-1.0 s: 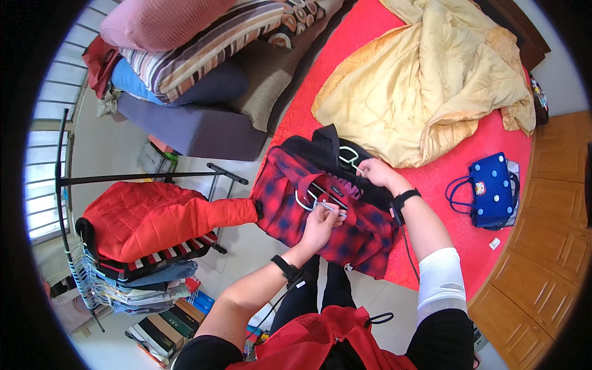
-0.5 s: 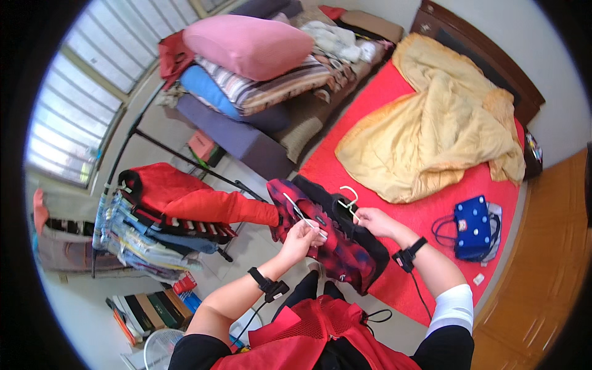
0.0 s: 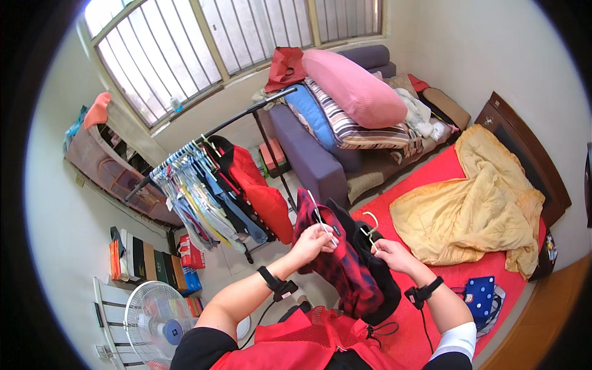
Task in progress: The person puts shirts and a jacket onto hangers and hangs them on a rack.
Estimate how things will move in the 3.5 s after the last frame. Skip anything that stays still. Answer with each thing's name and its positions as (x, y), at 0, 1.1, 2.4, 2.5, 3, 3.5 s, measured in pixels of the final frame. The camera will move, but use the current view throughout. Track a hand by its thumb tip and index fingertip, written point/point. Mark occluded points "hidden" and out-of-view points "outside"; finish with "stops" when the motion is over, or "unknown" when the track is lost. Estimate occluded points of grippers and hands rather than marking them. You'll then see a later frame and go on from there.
red plaid shirt on a white hanger: (338, 259) (282, 205) (262, 172) (263, 174) (256, 180) (250, 179)
black garment on a pale hanger: (368, 264) (308, 201) (275, 159) (275, 160) (268, 168) (264, 171)
left hand: (330, 233)/(331, 232) (278, 167)/(282, 163) (249, 149)/(250, 145) (248, 152)/(248, 150) (243, 158)/(241, 157) (239, 159)/(237, 158)
right hand: (375, 254)/(373, 254) (303, 182)/(300, 181) (262, 144)/(261, 144) (258, 145)/(256, 145) (252, 154)/(250, 153) (249, 158)/(246, 157)

